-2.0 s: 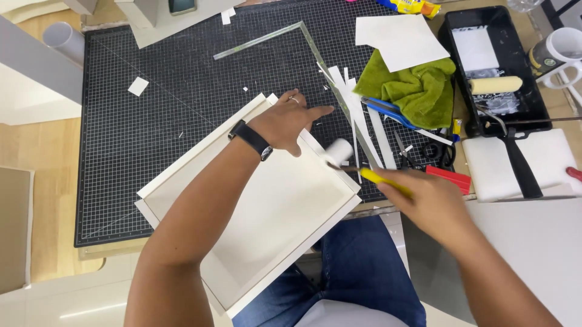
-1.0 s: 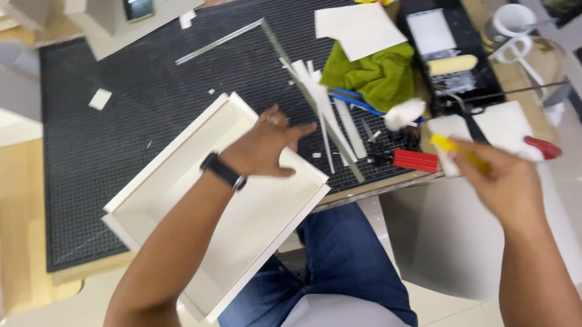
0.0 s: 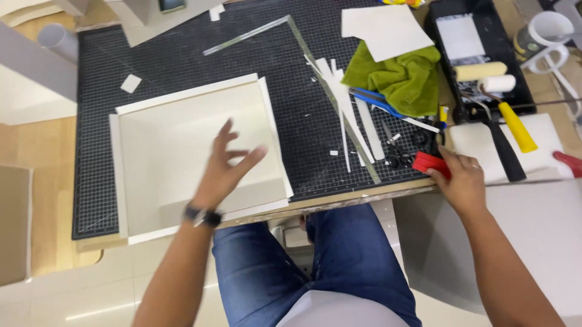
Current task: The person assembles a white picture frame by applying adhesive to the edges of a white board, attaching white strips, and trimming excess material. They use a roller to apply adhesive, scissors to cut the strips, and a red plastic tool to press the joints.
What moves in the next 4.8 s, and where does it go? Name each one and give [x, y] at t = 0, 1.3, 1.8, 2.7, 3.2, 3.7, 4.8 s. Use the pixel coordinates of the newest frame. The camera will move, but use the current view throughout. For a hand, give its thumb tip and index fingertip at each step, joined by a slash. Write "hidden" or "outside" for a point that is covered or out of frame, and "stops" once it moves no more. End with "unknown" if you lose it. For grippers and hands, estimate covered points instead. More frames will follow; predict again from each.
white box frame: [198, 159] [199, 157] [206, 151] [237, 113] [236, 113] [239, 116] [240, 119]
red plastic squeegee: [431, 164] [271, 172] [352, 150] [421, 157] stops
left hand: [260, 155]/[230, 122] [272, 135]/[250, 117] [285, 168]/[269, 120] [276, 183]/[272, 182] [278, 185]/[272, 181] [256, 187]/[251, 180] [194, 184]/[190, 176]
right hand: [429, 172]/[441, 147] [284, 174]/[274, 156] [353, 163]/[362, 139] [307, 187]/[296, 185] [298, 185]/[287, 183] [283, 189]/[279, 183] [215, 182]/[213, 182]

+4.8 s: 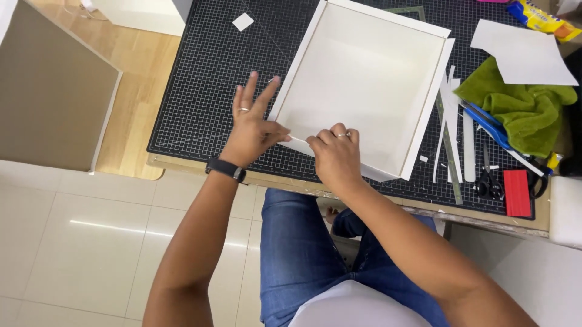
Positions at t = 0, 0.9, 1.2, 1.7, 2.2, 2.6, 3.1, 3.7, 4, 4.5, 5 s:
white box frame: [364, 89] [364, 84] [358, 88] [357, 94] [358, 92] [357, 92] [363, 91] [364, 91] [361, 90] [364, 89] [379, 93]
white bone folder: [469, 147] [469, 147] [469, 147] [470, 138] [493, 128] [432, 153] [480, 126] [393, 180] [385, 177] [421, 171] [416, 154]
left hand: [291, 137]/[289, 128] [286, 132]/[275, 122] [296, 156]/[283, 150] [302, 124]/[286, 93] [316, 128]/[281, 99] [310, 119]/[272, 99] [309, 110]/[274, 73] [391, 161]/[387, 158] [392, 161]/[383, 162] [389, 166]/[391, 155] [399, 155]/[393, 159]
right hand: [312, 143]/[309, 142] [390, 170]/[380, 165] [404, 165]/[401, 155] [476, 134]/[489, 128] [492, 151]/[500, 149] [436, 173]/[431, 149] [470, 153]/[477, 142] [411, 157]/[401, 157] [414, 158]/[400, 159] [417, 173]/[427, 171] [401, 164]/[405, 163]

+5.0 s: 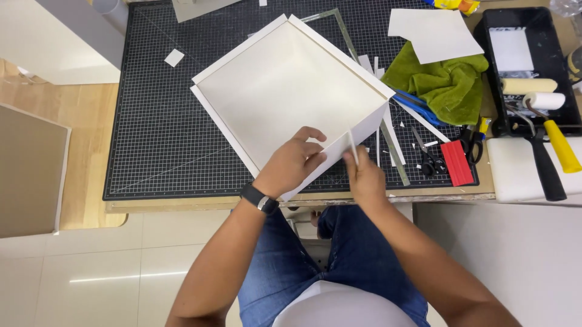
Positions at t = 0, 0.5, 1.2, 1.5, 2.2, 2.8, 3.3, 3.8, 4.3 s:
white box frame: [291, 104] [289, 110] [289, 115] [289, 115] [285, 118] [284, 120] [283, 115] [289, 118] [267, 92]
white bone folder: [354, 150] [341, 154] [318, 165] [338, 163] [309, 201] [338, 170] [356, 173] [351, 167] [393, 147]
left hand: [323, 156]/[321, 161] [317, 158]/[315, 164] [310, 157]/[306, 165] [307, 158]/[308, 164] [314, 184]/[309, 179] [298, 193]/[289, 180] [273, 206]/[259, 205] [262, 118]/[248, 76] [204, 44]/outside
right hand: [339, 162]/[345, 160] [334, 168]/[336, 161] [321, 176]/[324, 166] [334, 167]/[337, 158] [323, 183]/[316, 181] [345, 172]/[333, 163] [384, 159]/[366, 160] [394, 158]/[351, 147] [406, 165]/[403, 145]

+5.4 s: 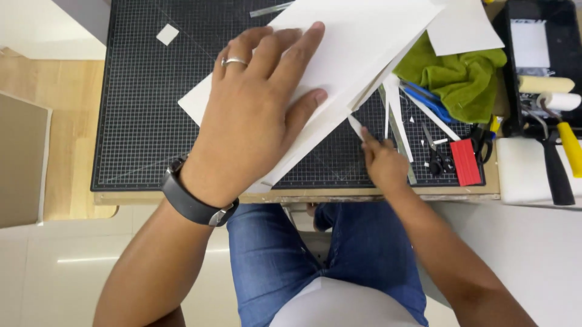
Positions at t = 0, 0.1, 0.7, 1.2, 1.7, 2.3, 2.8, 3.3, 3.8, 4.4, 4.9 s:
white box frame: [314, 82] [311, 82] [309, 84] [309, 86] [300, 91] [299, 84] [297, 89] [302, 97] [295, 99] stops
white bone folder: [358, 128] [334, 152] [332, 149] [350, 128] [356, 120] [295, 178] [346, 127] [298, 182] [306, 165] [287, 188] [285, 190]
left hand: [322, 93]/[314, 27] [323, 90]/[317, 27] [324, 88]/[321, 37] [325, 89]/[323, 35] [315, 91]/[314, 38] [323, 83]/[320, 35] [322, 85]/[318, 41] [321, 83]/[319, 41] [316, 81]/[312, 47] [317, 80]/[313, 48] [313, 77]/[306, 46]
right hand: [360, 151]/[359, 130] [345, 169]/[341, 148] [344, 163]/[339, 144] [349, 151]/[347, 130] [358, 130]/[357, 123] [315, 192]/[317, 186] [346, 151]/[346, 141] [310, 197]/[306, 174] [316, 189]/[309, 170] [308, 206]/[291, 188] [301, 202]/[288, 185]

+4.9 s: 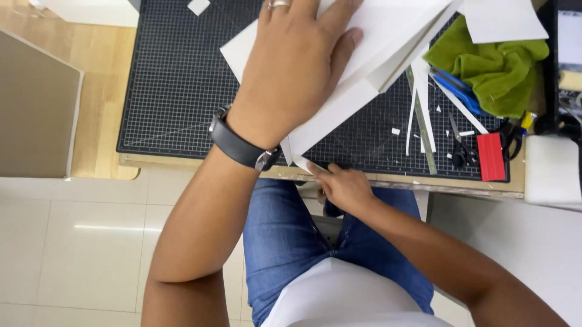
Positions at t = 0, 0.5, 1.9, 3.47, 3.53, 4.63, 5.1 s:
white bone folder: [304, 164] [310, 155] [357, 119] [303, 168] [308, 161] [360, 118] [380, 113]
right hand: [318, 177]/[307, 159] [323, 168]/[319, 148] [356, 136]/[362, 142] [315, 188]/[308, 169] [328, 175]/[325, 163] [356, 138]/[361, 138] [379, 118]/[379, 105]

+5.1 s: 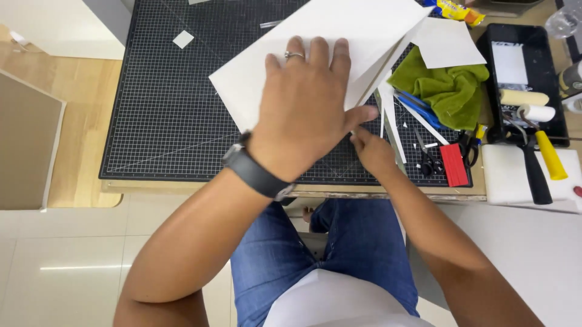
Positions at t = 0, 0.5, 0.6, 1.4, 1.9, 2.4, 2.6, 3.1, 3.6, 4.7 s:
white box frame: [318, 74] [251, 124] [229, 140] [274, 139] [275, 140] [276, 139] [275, 138] [275, 138] [269, 94] [301, 68]
white bone folder: [355, 133] [427, 183] [427, 187] [385, 148] [369, 89] [384, 169] [382, 177] [413, 155] [472, 140] [472, 140]
black scissors: [425, 157] [425, 157] [425, 157] [425, 157] [425, 157] [425, 157] [425, 157] [425, 157] [424, 157] [399, 185]
left hand: [370, 104]/[336, 38] [273, 38]/[282, 36] [293, 68]/[300, 72] [358, 145]/[342, 117] [359, 145]/[347, 125] [359, 144]/[349, 126] [357, 146]/[346, 126] [362, 141]/[345, 127] [334, 109]/[325, 89] [389, 82]/[383, 79]
right hand: [354, 137]/[353, 125] [429, 181]/[428, 162] [430, 185]/[429, 167] [386, 164]/[388, 147] [369, 99]/[365, 84] [376, 175]/[370, 162] [375, 187]/[368, 174] [414, 174]/[412, 167] [426, 163]/[437, 159] [383, 202]/[383, 198]

